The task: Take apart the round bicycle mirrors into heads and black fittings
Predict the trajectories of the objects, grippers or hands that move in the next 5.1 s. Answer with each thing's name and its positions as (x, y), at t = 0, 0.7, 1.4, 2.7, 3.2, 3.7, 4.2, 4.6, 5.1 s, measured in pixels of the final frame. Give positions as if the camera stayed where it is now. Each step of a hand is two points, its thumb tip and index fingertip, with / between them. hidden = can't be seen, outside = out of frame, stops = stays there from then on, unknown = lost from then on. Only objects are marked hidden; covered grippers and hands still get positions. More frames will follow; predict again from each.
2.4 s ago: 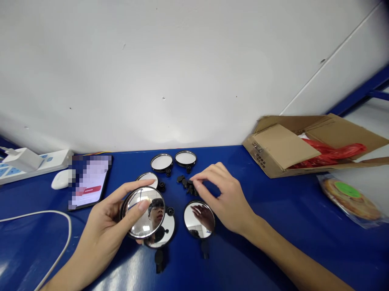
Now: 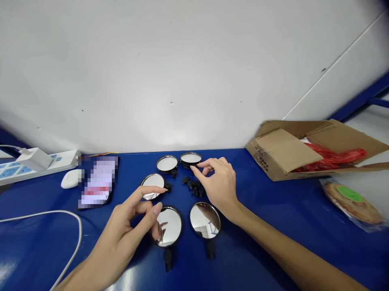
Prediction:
round mirror head: (205, 220) (205, 220) (204, 220) (198, 196) (198, 195) (187, 208) (165, 205) (149, 189) (150, 190)
black plastic fitting: (211, 249) (211, 249) hidden hidden hidden hidden (186, 193) (170, 173) (171, 174)
pile of black plastic fittings: (194, 187) (194, 187) (194, 187) (194, 175) (195, 175) (195, 175) (195, 175) (195, 178) (195, 182)
left hand: (160, 202)/(164, 185) (160, 203)/(164, 192) (158, 199)/(159, 189) (160, 203)/(164, 198) (160, 203)/(165, 198) (160, 207)/(163, 196) (158, 205)/(156, 192) (146, 187)/(140, 180) (147, 189)/(142, 181)
right hand: (193, 163)/(199, 171) (191, 225)/(201, 199) (195, 243)/(203, 214) (192, 212)/(208, 196) (195, 207)/(207, 198) (192, 219)/(201, 212) (196, 201)/(187, 180) (187, 197)/(181, 179) (186, 198)/(181, 182)

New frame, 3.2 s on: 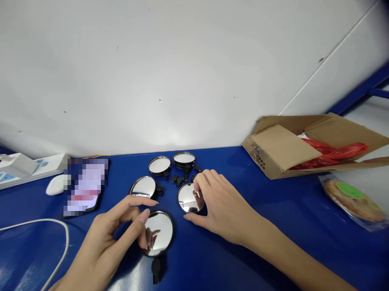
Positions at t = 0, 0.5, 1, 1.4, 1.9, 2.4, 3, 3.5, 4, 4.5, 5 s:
round mirror head: (191, 198) (176, 214) (152, 212) (134, 195) (136, 196) (137, 199) (141, 202) (143, 205) (148, 210) (152, 218) (148, 220)
black plastic fitting: hidden hidden (178, 197) (160, 176) (161, 177) (162, 180) (166, 186) (169, 188) (174, 196) (178, 208) (181, 221)
pile of black plastic fittings: (185, 177) (185, 177) (185, 177) (186, 180) (186, 184) (187, 187) stops
left hand: (146, 209)/(154, 203) (146, 214)/(152, 201) (144, 212)/(144, 197) (131, 193)/(127, 185) (131, 195)/(129, 186) (134, 197)/(132, 188) (137, 201)/(136, 190) (139, 203)/(139, 193) (145, 206)/(146, 198) (147, 207)/(148, 195) (166, 222)/(160, 220)
right hand: (189, 210)/(200, 201) (181, 226)/(190, 219) (185, 206)/(175, 184) (179, 201)/(173, 181) (177, 202)/(173, 184) (195, 180)/(192, 171) (210, 172)/(214, 184) (194, 182)/(188, 185) (172, 213)/(175, 205) (173, 212)/(181, 216) (171, 222)/(182, 233)

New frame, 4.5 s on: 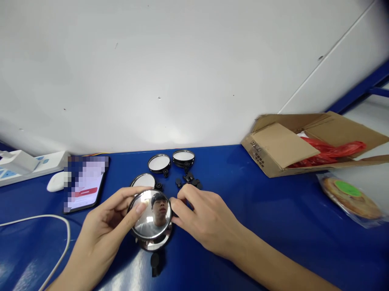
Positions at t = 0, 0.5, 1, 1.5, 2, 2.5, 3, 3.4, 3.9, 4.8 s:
round mirror head: (151, 213) (147, 215) (144, 218) (137, 204) (137, 207) (141, 203) (147, 190) (158, 160) (155, 162) (158, 161)
black plastic fitting: (176, 203) (180, 215) (184, 229) (203, 171) hidden hidden hidden hidden hidden hidden
left hand: (146, 203)/(147, 191) (164, 217)/(159, 215) (155, 229)/(152, 222) (156, 207)/(144, 206) (155, 208)/(146, 206) (157, 208)/(149, 205) (132, 188)/(139, 187) (129, 187)/(133, 186) (129, 187)/(133, 186) (159, 235)/(162, 222)
right hand: (172, 208)/(179, 212) (169, 217)/(181, 228) (173, 240)/(173, 230) (196, 169)/(194, 170) (185, 186)/(179, 179) (167, 216)/(167, 208) (173, 196)/(170, 194) (169, 165)/(168, 167) (165, 169)/(165, 170) (184, 194)/(177, 193)

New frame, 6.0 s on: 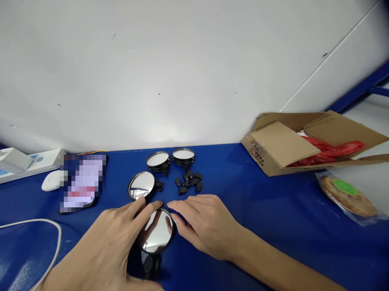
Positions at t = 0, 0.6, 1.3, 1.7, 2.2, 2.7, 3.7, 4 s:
round mirror head: (156, 230) (156, 235) (157, 221) (145, 215) (142, 235) (138, 220) (144, 211) (141, 208)
black plastic fitting: (149, 266) (148, 275) (164, 245) (172, 229) (170, 251) (186, 199) hidden hidden
left hand: (156, 281)/(160, 205) (161, 280)/(159, 212) (151, 235)/(149, 198) (155, 212)/(148, 220) (159, 243)/(151, 228) (159, 225)/(148, 213) (152, 209)/(148, 194) (147, 199)/(145, 191)
right hand: (175, 213)/(171, 212) (174, 216)/(171, 214) (169, 238)/(172, 245) (156, 241)/(173, 236) (160, 266)/(168, 263) (179, 201)/(178, 206) (169, 225)/(168, 220) (164, 218)/(165, 210)

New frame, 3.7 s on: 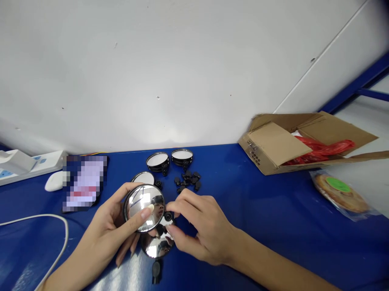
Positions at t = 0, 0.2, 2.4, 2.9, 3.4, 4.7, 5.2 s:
round mirror head: (145, 208) (142, 205) (141, 183) stops
round mirror head: (158, 237) (158, 237) (158, 237) (158, 231) (156, 236) (150, 231) (151, 242)
black plastic fitting: (156, 271) (156, 271) (156, 271) (157, 265) hidden (170, 242) (170, 259)
left hand: (153, 205)/(149, 193) (148, 196)/(145, 189) (152, 250)/(161, 215) (147, 264)/(176, 218) (150, 270)/(168, 220) (157, 238)/(167, 203) (147, 253)/(164, 253)
right hand: (169, 220)/(168, 216) (164, 213)/(165, 207) unknown

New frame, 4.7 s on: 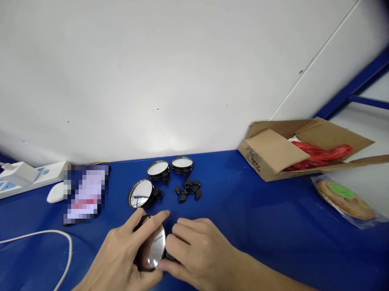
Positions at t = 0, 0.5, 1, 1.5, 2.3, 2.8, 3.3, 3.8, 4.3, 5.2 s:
round mirror head: (150, 244) (151, 256) (151, 266) (149, 258) (151, 258) (152, 258) (152, 258) (151, 258) (151, 257) (145, 242)
black plastic fitting: (171, 255) (171, 274) (190, 228) (194, 195) hidden hidden hidden hidden hidden hidden
pile of black plastic fittings: (188, 190) (188, 190) (188, 190) (188, 190) (188, 190) (187, 190) (185, 193) (188, 196) (188, 199) (191, 198)
left hand: (157, 251)/(167, 213) (147, 268)/(164, 268) (157, 274)/(177, 256) (144, 265)/(177, 241) (154, 262)/(177, 236) (150, 265)/(176, 237) (151, 264)/(177, 238) (148, 264)/(176, 237) (149, 264)/(176, 237) (145, 248)/(164, 210)
right hand: (157, 262)/(174, 256) (158, 290)/(182, 290) (174, 230)/(188, 242) (188, 193)/(184, 194) (192, 178)/(192, 178) (180, 200)/(179, 189) (179, 205)/(174, 190) (177, 204)/(169, 192) (181, 197)/(176, 197) (158, 256)/(155, 253)

